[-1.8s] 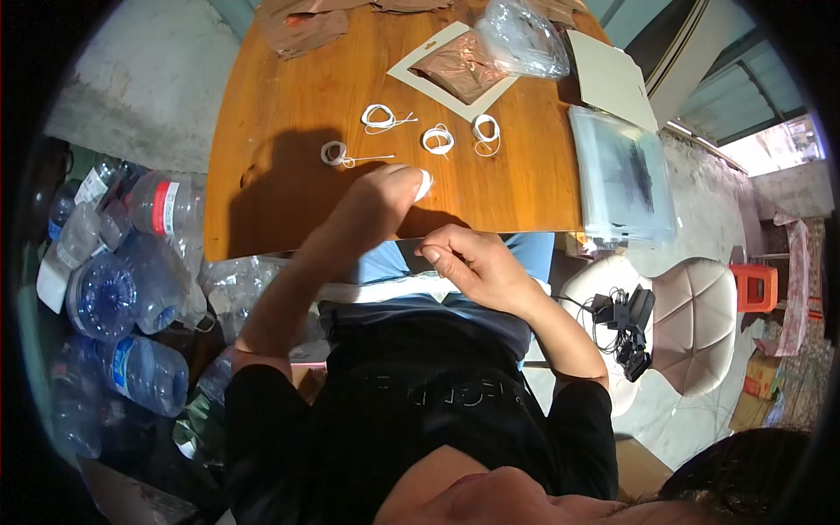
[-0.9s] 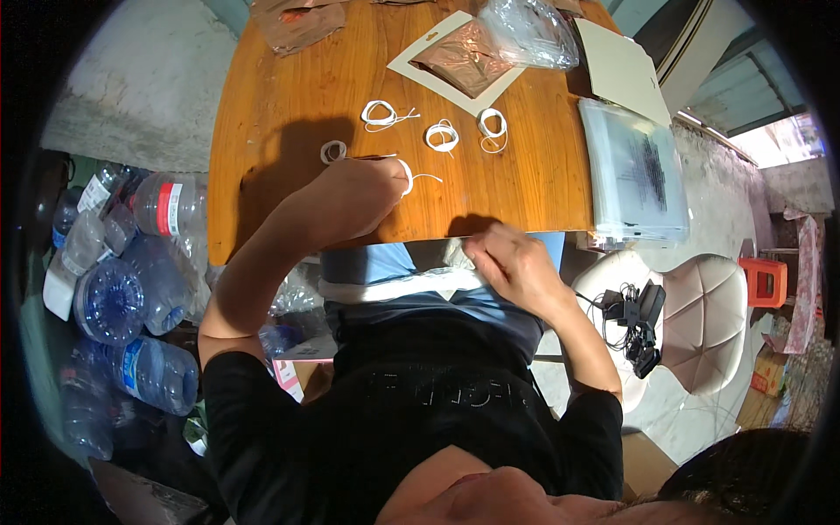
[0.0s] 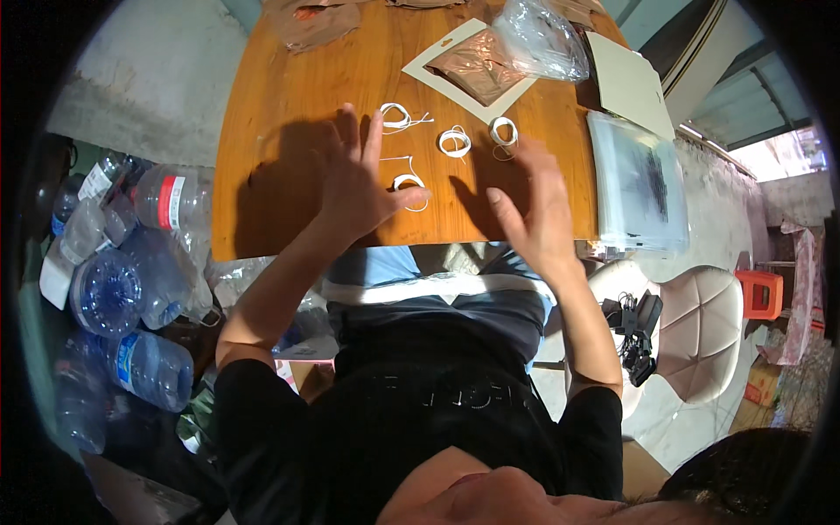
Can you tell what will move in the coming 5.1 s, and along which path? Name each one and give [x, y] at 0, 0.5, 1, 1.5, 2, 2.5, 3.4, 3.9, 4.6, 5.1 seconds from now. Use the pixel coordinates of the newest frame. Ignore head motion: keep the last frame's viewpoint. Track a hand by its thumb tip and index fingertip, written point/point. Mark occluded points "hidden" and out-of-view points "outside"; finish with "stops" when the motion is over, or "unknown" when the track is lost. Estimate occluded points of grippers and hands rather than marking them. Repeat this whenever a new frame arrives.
white cord coil: [394, 117] [385, 106] [358, 66] stops
white cord coil: [454, 142] [415, 111] [385, 81] stops
white cord coil: hidden hidden hidden [448, 268] [448, 264] [474, 288] [546, 100] [551, 183] [456, 39] [512, 230]
left hand: [421, 195]/[380, 117] [423, 150]/[413, 104] [427, 279]/[432, 265] [435, 277]/[428, 274] [441, 254]/[434, 254] [463, 278]/[457, 278] [556, 146]/[577, 149] [558, 194]/[539, 195] [521, 89]/[544, 97] [497, 237]/[512, 222]
right hand: [499, 190]/[518, 150] [427, 145]/[419, 110] [482, 304]/[480, 298] [451, 272]/[449, 268] [454, 271]/[453, 265] [489, 287]/[484, 285] [573, 178]/[548, 182] [649, 181]/[620, 180] [566, 161]/[545, 160] [604, 211]/[579, 211]

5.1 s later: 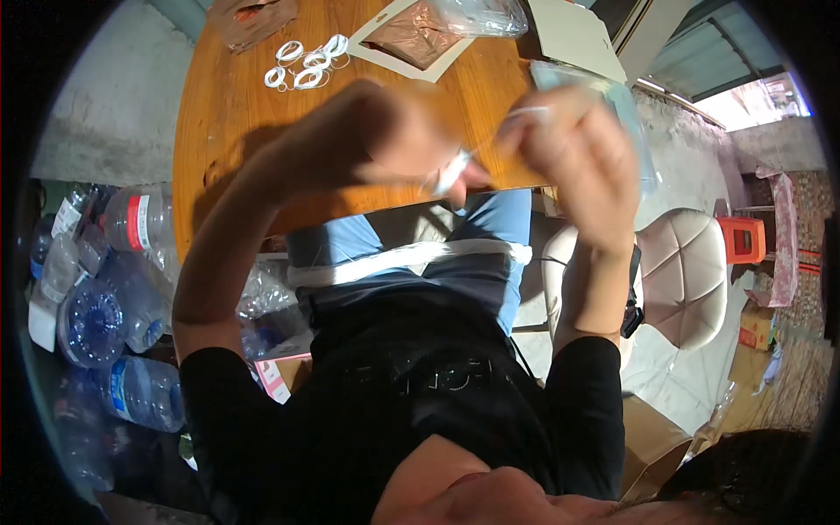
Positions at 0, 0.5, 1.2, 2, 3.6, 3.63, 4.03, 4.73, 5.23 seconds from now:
white cord coil: [451, 173] [412, 153] [419, 165] [358, 108] stops
white cord coil: hidden hidden hidden hidden [495, 108] [498, 160] [455, 239] [379, 106] [434, 206]
left hand: [436, 182]/[451, 167] [417, 176]/[427, 159] [417, 170]/[430, 164] [359, 141]/[376, 89] [494, 120]/[496, 110] [497, 145]/[499, 139] [441, 252]/[468, 233] [419, 137]/[441, 145] [425, 195]/[441, 187]
right hand: [532, 124]/[505, 130] [417, 218]/[413, 214] [445, 146]/[445, 151] [503, 267]/[509, 260] [545, 164]/[524, 162] [550, 145]/[531, 147] [491, 182]/[482, 186] [462, 182]/[454, 190] [519, 157]/[499, 160]

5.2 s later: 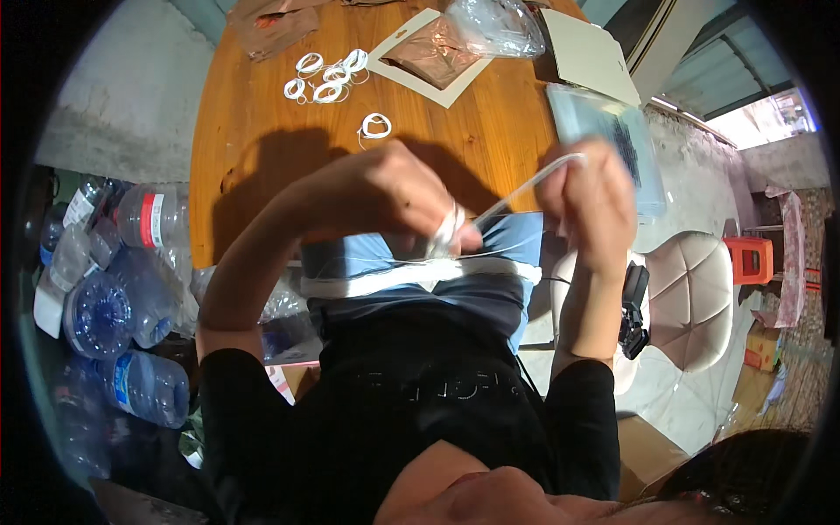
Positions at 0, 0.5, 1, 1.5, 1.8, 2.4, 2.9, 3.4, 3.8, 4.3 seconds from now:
white cord coil: [448, 231] [420, 171] [421, 261] [448, 147] [429, 128] [416, 128] stops
white cord coil: hidden hidden hidden hidden hidden [407, 259] [409, 251] [538, 233] [493, 149] [467, 251]
left hand: [439, 218]/[455, 211] [431, 212]/[441, 202] [430, 283]/[444, 270] [432, 153]/[437, 154] [416, 140]/[416, 137] [378, 275]/[378, 274] [391, 263]/[386, 253] [591, 180]/[599, 179] [487, 184]/[513, 176] [452, 233]/[482, 228]
right hand: [532, 188]/[513, 189] [445, 241]/[442, 238] [448, 227]/[445, 224] [448, 123]/[456, 124] [471, 132]/[474, 123] [456, 273]/[452, 264] [419, 255]/[423, 253] [576, 194]/[522, 199] [499, 230]/[495, 228] [526, 206]/[513, 199]

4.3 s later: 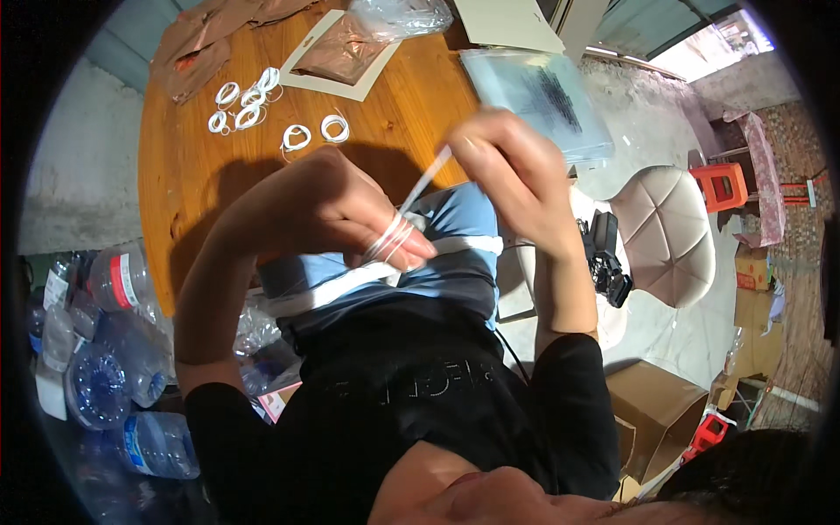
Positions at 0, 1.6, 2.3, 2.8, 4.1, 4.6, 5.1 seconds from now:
white cord coil: [391, 238] [333, 238] [370, 210] [278, 152] [266, 155] stops
left hand: [372, 223]/[403, 210] [367, 266]/[368, 240] [373, 226]/[380, 219] [284, 171]/[275, 161] [330, 270]/[325, 270] [332, 278]/[326, 279] [353, 296]/[344, 296]
right hand: [441, 177]/[429, 173] [380, 232]/[381, 225] [372, 185]/[371, 186] [414, 270]/[410, 266] [374, 271]/[373, 265] [371, 275]/[369, 269] [714, 266]/[599, 100]

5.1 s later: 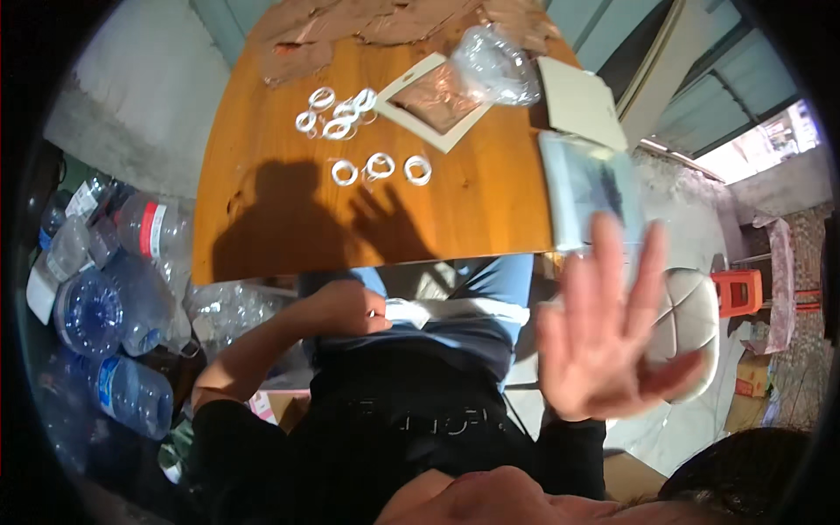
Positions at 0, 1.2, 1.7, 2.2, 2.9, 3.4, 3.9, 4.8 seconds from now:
white cord coil: [388, 312] [399, 333] hidden hidden [463, 163] [419, 243] [372, 283] [435, 263]
left hand: [385, 327]/[375, 323] [381, 340]/[369, 337] [384, 346]/[374, 343] [402, 337]/[398, 341] [447, 132]/[476, 120] [410, 226]/[401, 223] [377, 301]/[389, 298] [442, 291]/[455, 287]
right hand: [713, 354]/[657, 219] [329, 410]/[271, 312] [478, 359]/[429, 289] [465, 350]/[428, 285] [524, 204]/[488, 230] [468, 275]/[464, 272] [697, 511]/[672, 509] unknown

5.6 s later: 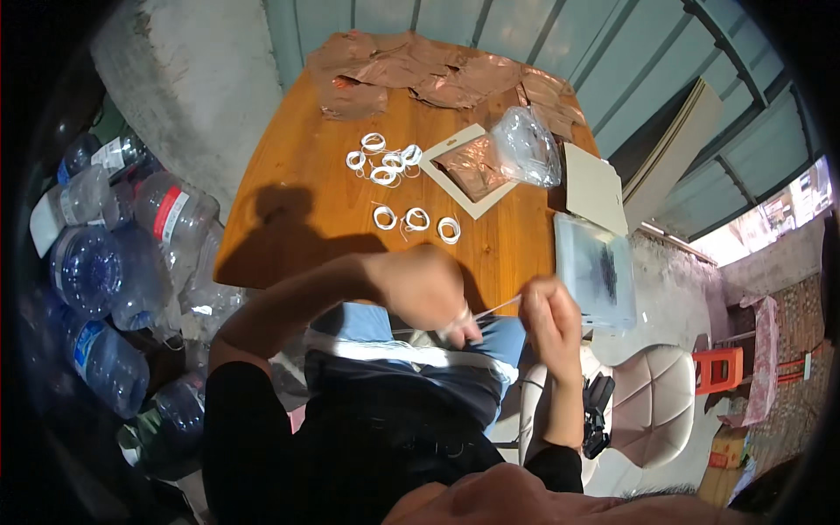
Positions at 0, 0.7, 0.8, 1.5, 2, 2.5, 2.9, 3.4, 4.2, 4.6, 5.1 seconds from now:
white cord coil: [458, 322] [501, 232] [498, 246] [449, 365] [445, 301] [446, 248] [436, 249] stops
white cord coil: hidden hidden hidden hidden hidden hidden hidden hidden [515, 371] [544, 285] [567, 242]
left hand: [451, 326]/[468, 333] [511, 246]/[517, 257] [495, 253]/[498, 260] [445, 390]/[459, 376] [440, 315]/[451, 303] [430, 256]/[428, 252] [446, 225]/[442, 221] [444, 351]/[440, 347] [496, 385]/[492, 390] [543, 272]/[545, 262] [567, 292]/[563, 303]
right hand: [528, 294]/[518, 300] [494, 286]/[485, 279] [490, 322]/[481, 313] [497, 308]/[495, 305] [451, 343]/[452, 342] [481, 347]/[481, 342] [464, 367]/[471, 360] [480, 375]/[486, 369] [535, 372]/[536, 367] [565, 315]/[550, 319] [551, 295]/[539, 295]

